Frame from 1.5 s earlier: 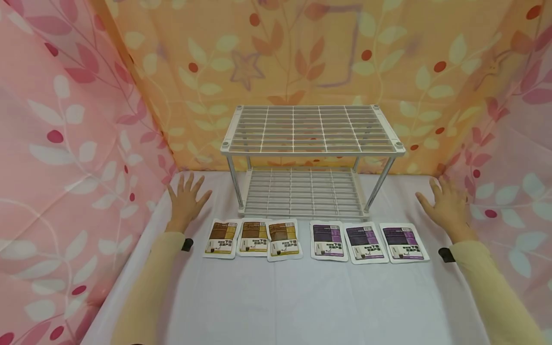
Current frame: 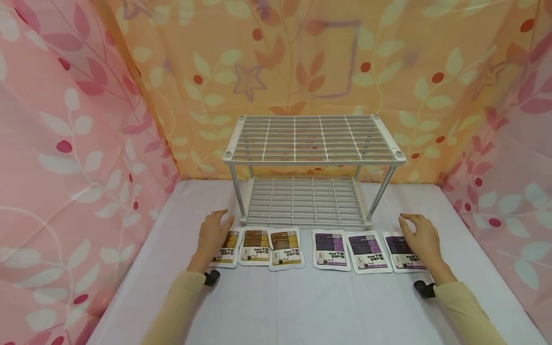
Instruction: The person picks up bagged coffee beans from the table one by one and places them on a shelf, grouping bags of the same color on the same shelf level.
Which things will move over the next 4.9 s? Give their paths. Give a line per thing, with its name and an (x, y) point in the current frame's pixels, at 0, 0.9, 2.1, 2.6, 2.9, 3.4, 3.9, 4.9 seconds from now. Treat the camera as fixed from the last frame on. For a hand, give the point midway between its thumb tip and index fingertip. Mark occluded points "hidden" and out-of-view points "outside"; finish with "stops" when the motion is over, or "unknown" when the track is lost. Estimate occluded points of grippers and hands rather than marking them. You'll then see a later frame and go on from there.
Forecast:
left hand: (228, 214) (258, 223) (311, 240) (318, 244) stops
right hand: (402, 218) (380, 226) (348, 237) (345, 240) (343, 243) (342, 248) (344, 244) (345, 241)

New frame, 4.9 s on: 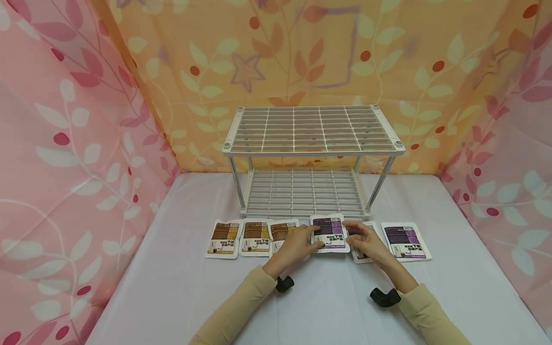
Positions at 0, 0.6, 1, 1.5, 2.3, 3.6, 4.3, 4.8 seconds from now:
purple and white coffee bag: (329, 233) (324, 223) (317, 216) (308, 210) (297, 202) (270, 179) (258, 159) (255, 148)
left hand: (321, 236) (315, 227) (308, 221) (298, 216) (284, 210) (260, 199) (246, 179) (244, 166)
right hand: (344, 232) (340, 225) (335, 217) (327, 212) (316, 206) (285, 192) (270, 177) (265, 166)

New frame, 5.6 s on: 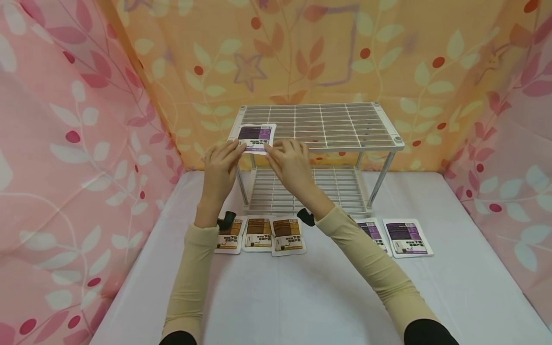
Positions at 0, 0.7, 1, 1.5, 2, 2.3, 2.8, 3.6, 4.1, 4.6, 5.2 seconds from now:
left hand: (242, 150) (245, 147) (246, 146) (251, 150) (259, 160) (268, 167) (280, 179) (308, 203) (327, 216) (341, 229) (355, 241)
right hand: (263, 150) (265, 149) (265, 148) (272, 152) (289, 160) (297, 167) (318, 176) (343, 193) (352, 204) (366, 208) (377, 219)

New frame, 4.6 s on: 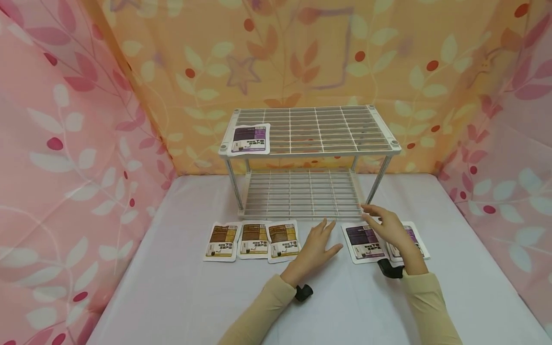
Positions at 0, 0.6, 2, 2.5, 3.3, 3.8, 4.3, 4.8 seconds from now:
purple and white coffee bag: (364, 241) (364, 241) (349, 226) (336, 222) (323, 207) (319, 200) (317, 194) (314, 188)
left hand: (338, 233) (353, 245) (339, 230) (325, 224) (314, 214) (310, 212) (306, 208) (303, 203)
right hand: (363, 212) (374, 222) (361, 225) (347, 224) (332, 217) (329, 212) (326, 206) (325, 199)

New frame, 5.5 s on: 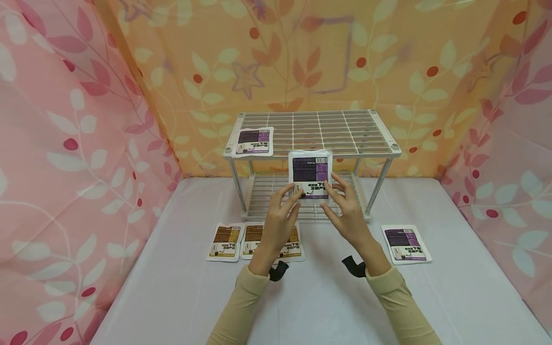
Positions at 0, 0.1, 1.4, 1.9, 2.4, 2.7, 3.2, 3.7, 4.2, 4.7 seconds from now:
purple and white coffee bag: (310, 174) (310, 171) (307, 149) (308, 145) (307, 142) stops
left hand: (300, 198) (300, 195) (297, 167) (298, 159) (297, 156) (298, 154) (301, 154) (306, 158) (318, 169) (330, 186)
right hand: (322, 195) (322, 193) (319, 165) (319, 158) (319, 154) (318, 151) (316, 151) (320, 160) (337, 169) (355, 180)

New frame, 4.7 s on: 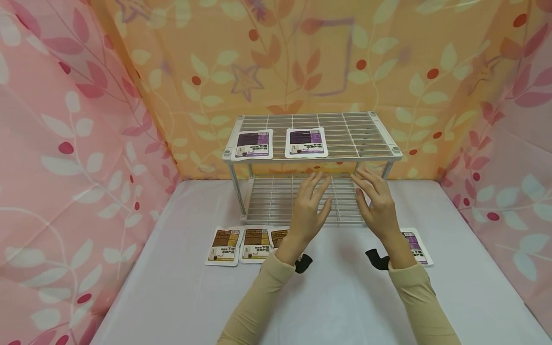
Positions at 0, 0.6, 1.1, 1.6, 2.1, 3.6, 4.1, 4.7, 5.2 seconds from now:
purple and white coffee bag: (409, 246) (409, 246) (409, 246) (409, 246) (409, 246) (404, 247) (400, 242) (394, 233) (388, 223)
left hand: (331, 189) (349, 207) (363, 220) (378, 232) (387, 244) (398, 258) (395, 254) (387, 245) (376, 235)
right hand: (356, 183) (379, 191) (400, 196) (411, 209) (419, 224) (421, 246) (420, 247) (416, 238) (409, 227)

